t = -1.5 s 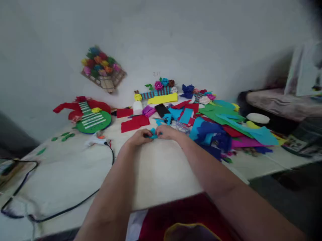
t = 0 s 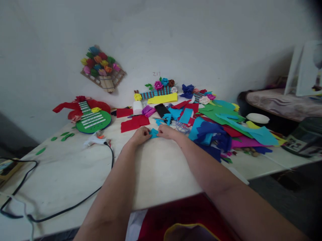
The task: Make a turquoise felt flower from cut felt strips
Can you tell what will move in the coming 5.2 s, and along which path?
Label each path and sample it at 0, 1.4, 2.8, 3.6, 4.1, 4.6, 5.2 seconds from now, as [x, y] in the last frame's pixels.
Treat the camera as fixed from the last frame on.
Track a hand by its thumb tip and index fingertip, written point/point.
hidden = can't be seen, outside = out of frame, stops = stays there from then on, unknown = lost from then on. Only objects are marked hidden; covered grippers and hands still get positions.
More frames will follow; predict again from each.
turquoise felt piece: [154, 134] [154, 134] [152, 133] [154, 130] [155, 128] [153, 130] [149, 128]
left hand: [151, 136]/[148, 138] [149, 137]/[148, 135] [150, 135]/[147, 130] [153, 133]/[147, 128] [150, 126]/[148, 126] [153, 131]/[151, 132] [151, 129]/[149, 128]
right hand: [157, 135]/[160, 136] [158, 135]/[154, 132] [158, 135]/[153, 135] [157, 127]/[156, 119] [155, 130]/[157, 127] stops

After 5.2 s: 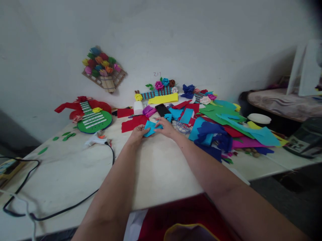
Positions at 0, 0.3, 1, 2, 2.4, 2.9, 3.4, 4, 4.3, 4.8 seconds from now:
turquoise felt piece: [150, 128] [149, 129] [149, 130] [150, 133] [150, 134] stops
left hand: [151, 129]/[150, 128] [151, 128]/[151, 129] [150, 127]/[150, 130] [153, 128]/[152, 131] [153, 130]/[152, 133] [152, 131]/[150, 133] [152, 136]/[145, 139] [150, 140]/[145, 140] stops
right hand: [155, 130]/[156, 128] [153, 132]/[155, 130] [152, 132]/[154, 131] [152, 134]/[154, 132] [152, 135]/[153, 134] [153, 135]/[154, 135] [154, 135]/[154, 135] [153, 133]/[156, 135] [155, 135]/[155, 133] [156, 135]/[154, 133]

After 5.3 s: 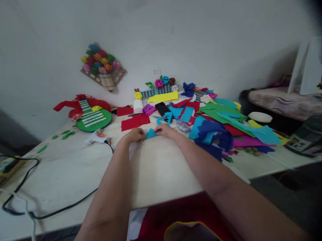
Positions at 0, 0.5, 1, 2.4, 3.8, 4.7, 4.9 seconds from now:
turquoise felt piece: [151, 133] [151, 134] [151, 134] [155, 133] [150, 127] stops
left hand: [148, 138]/[144, 138] [149, 139]/[144, 136] [152, 132]/[144, 128] [155, 136]/[149, 126] [152, 132]/[150, 128] [150, 129]/[151, 128] [150, 128]/[148, 130]
right hand: [157, 134]/[153, 133] [157, 134]/[153, 134] [157, 134]/[153, 135] [159, 130]/[156, 123] [152, 130]/[155, 130] stops

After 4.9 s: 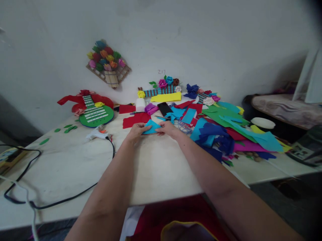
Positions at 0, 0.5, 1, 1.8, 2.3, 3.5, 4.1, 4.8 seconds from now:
right hand: [153, 130]/[157, 130] [155, 124]/[156, 128] [154, 127]/[157, 129] [155, 126]/[158, 127] [155, 124]/[158, 125] [153, 126]/[156, 128] stops

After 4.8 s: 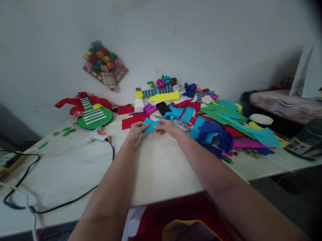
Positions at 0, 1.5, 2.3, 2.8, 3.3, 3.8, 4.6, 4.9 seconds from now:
turquoise felt piece: [150, 125] [153, 127] [153, 128] [155, 128] [155, 129] [156, 129] [154, 132] [155, 132]
left hand: [150, 125]/[147, 128] [151, 128]/[150, 127] [148, 128]/[149, 125] [150, 128]/[150, 125] [152, 130]/[152, 124] [152, 130]/[152, 124] [151, 127]/[149, 131] [153, 127]/[152, 131]
right hand: [153, 128]/[155, 126] [154, 127]/[155, 127] [157, 127]/[154, 125] [158, 123]/[154, 125] [155, 125]/[157, 129] [156, 121]/[156, 127] [154, 129]/[157, 129] [153, 129]/[156, 130]

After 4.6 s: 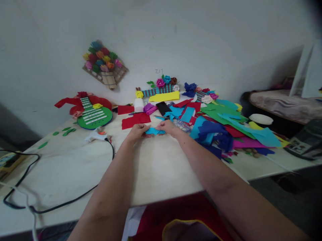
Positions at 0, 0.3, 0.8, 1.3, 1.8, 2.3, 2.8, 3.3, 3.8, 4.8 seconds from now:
turquoise felt piece: [154, 132] [154, 132] [154, 131] [154, 133] [153, 127] [153, 126] [153, 125] [152, 126] [154, 127] [155, 129]
left hand: [151, 127]/[149, 131] [153, 127]/[152, 131] [152, 127]/[150, 131] [154, 129]/[152, 132] [152, 129]/[151, 128] [152, 128]/[151, 126] [150, 128]/[151, 125] [148, 128]/[150, 124] [149, 127]/[151, 125] [154, 131]/[153, 129]
right hand: [154, 129]/[157, 129] [153, 129]/[156, 130] [155, 126]/[157, 129] [153, 128]/[156, 130] [153, 126]/[156, 127] [153, 126]/[156, 126] [155, 125]/[154, 124] [157, 126]/[154, 124] [156, 123]/[155, 125] [156, 128]/[159, 128]

